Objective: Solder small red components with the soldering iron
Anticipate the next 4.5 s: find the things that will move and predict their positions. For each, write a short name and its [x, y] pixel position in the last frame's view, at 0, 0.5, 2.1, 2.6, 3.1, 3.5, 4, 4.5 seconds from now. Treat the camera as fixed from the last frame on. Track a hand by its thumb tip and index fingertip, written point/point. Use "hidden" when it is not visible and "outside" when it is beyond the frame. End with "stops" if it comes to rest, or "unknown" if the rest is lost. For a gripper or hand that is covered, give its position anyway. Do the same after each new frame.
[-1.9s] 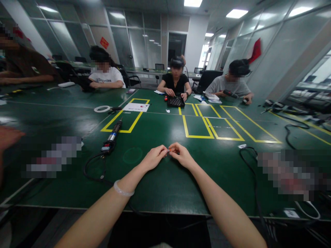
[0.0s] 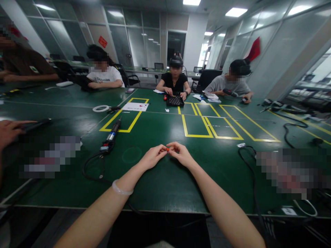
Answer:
black and blue corded electric screwdriver-style tool: [111, 136] [111, 136] [111, 136] [132, 139] [151, 142] [156, 143] stops
small red component: [168, 149] [168, 151] [165, 150] [163, 151] [164, 155] [165, 156] [163, 155] [161, 156]
left hand: [167, 153]/[168, 153] [167, 151]/[166, 155] [119, 129]/[116, 129] unknown
right hand: [169, 152]/[167, 147] [168, 152]/[168, 151] [167, 152]/[167, 150] [166, 153]/[166, 151] [165, 157]/[166, 154] [165, 159]/[166, 157] [163, 158]/[163, 156] [162, 157]/[163, 156]

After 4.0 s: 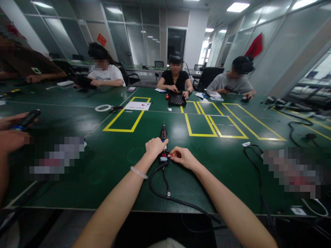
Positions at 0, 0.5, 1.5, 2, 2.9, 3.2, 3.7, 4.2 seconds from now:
black and blue corded electric screwdriver-style tool: [164, 143] [163, 143] [165, 142] [148, 140] [119, 132] stops
small red component: [171, 156] [169, 156] [168, 156] [149, 154] hidden hidden [177, 146] [178, 147]
left hand: [168, 139]/[160, 145] [167, 139]/[160, 143] [167, 142]/[164, 133] [151, 139]/[148, 131] [126, 143]/[129, 138] [135, 143]/[139, 142] [177, 147]/[176, 144] [178, 149]/[177, 146]
right hand: [171, 158]/[171, 156] [171, 157]/[170, 156] [174, 157]/[169, 155] [175, 156]/[169, 152] [174, 157]/[169, 155] [174, 157]/[169, 156] [178, 150]/[178, 145] [178, 149]/[178, 149]

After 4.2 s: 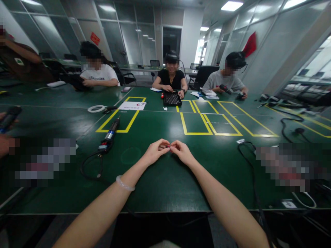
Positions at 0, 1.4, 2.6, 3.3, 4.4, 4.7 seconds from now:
black and blue corded electric screwdriver-style tool: [110, 135] [110, 135] [110, 135] [107, 135] [158, 142] [158, 142]
small red component: [170, 147] [168, 147] [166, 146] [166, 146] [165, 154] [163, 154]
left hand: [170, 148]/[170, 146] [169, 148]/[168, 148] [162, 142]/[164, 144] [114, 130]/[105, 134] [162, 141]/[155, 133] [162, 141]/[157, 133]
right hand: [170, 148]/[170, 148] [170, 148]/[170, 147] [168, 148]/[169, 147] [168, 147]/[169, 147] [166, 155]/[167, 154] [165, 156]/[165, 153]

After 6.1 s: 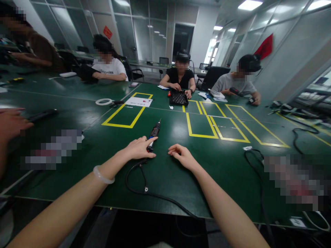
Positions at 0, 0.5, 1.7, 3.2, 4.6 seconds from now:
black and blue corded electric screwdriver-style tool: [152, 139] [117, 129] stops
left hand: [155, 155]/[156, 137] [122, 136]/[120, 123] [173, 148]/[174, 143] [171, 152]/[172, 149] [170, 150]/[172, 147]

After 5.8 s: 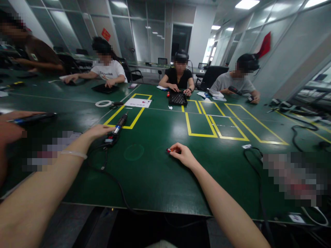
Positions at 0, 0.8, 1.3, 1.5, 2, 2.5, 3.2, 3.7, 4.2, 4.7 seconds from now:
black and blue corded electric screwdriver-style tool: hidden [155, 140] [161, 142] [161, 142] [161, 143] [158, 140] [119, 132] [119, 132] [119, 129] [117, 132]
small red component: [169, 150] [169, 153] [167, 154] [165, 155] hidden hidden hidden [124, 143] [130, 143] [170, 150]

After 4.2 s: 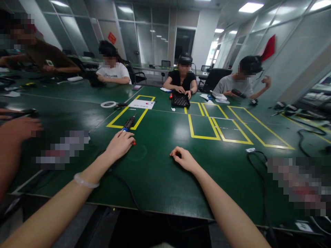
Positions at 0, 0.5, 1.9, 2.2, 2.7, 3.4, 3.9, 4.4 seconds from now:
black and blue corded electric screwdriver-style tool: [125, 130] [123, 132] [123, 132] [123, 132] [123, 132] [123, 132] [124, 132] [133, 134]
small red component: [134, 143] [173, 152] [172, 151] [173, 150] [173, 151] stops
left hand: [134, 144]/[136, 144] [173, 153]/[175, 152] [173, 154]/[175, 148] [172, 152]/[173, 151] [172, 153]/[174, 151] [170, 149]/[172, 150] [133, 125]/[126, 123] [137, 134]/[131, 134]
right hand: [176, 157]/[173, 157] [175, 154]/[173, 149] [173, 152]/[173, 151] [173, 152]/[173, 151] [176, 149]/[174, 151] [173, 153]/[173, 151] stops

